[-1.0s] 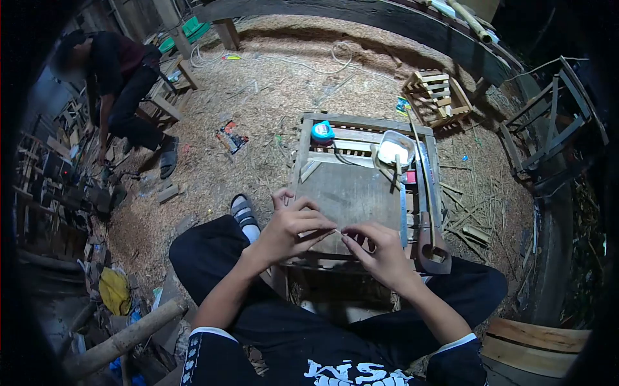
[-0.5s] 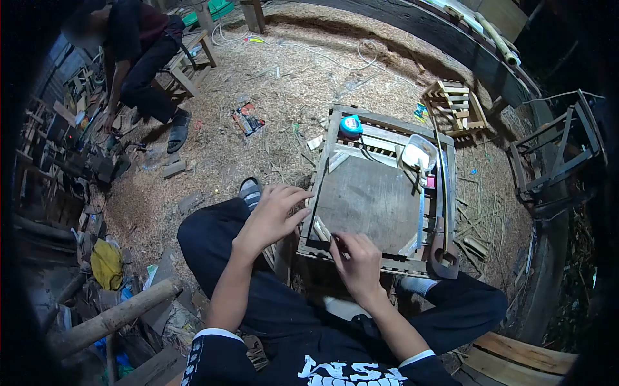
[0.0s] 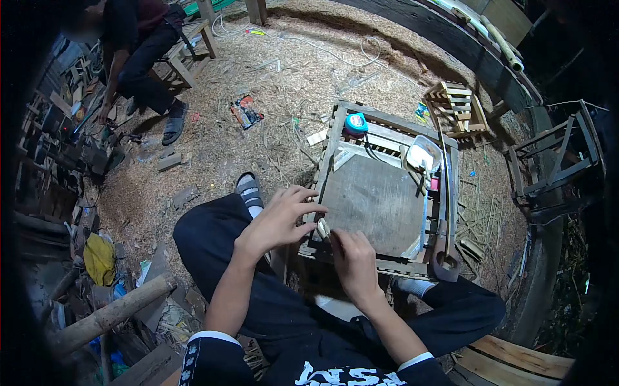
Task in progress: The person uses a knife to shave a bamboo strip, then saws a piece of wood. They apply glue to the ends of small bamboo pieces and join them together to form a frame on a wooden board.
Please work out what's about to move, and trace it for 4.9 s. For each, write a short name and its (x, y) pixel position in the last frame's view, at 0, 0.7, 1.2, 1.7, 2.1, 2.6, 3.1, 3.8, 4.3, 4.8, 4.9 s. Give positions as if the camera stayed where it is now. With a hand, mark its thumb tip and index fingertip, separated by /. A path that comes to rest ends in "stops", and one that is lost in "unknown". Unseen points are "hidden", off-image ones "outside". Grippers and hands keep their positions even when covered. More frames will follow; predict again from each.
right hand: (334, 238)/(335, 230) (329, 237)/(329, 231) (336, 251)/(336, 243) (333, 239)/(331, 230) (336, 251)/(335, 238) (343, 253)/(343, 240) (339, 252)/(338, 240) (334, 247)/(336, 235) (337, 237)/(340, 229) stops

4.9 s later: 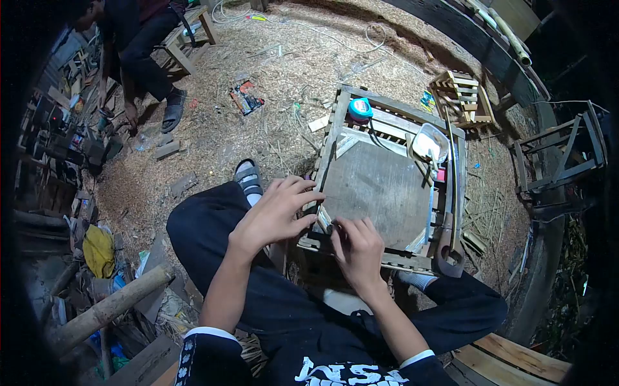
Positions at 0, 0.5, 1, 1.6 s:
right hand: (337, 229)/(339, 218) (337, 229)/(339, 219) (335, 234)/(339, 223) (340, 244)/(343, 230)

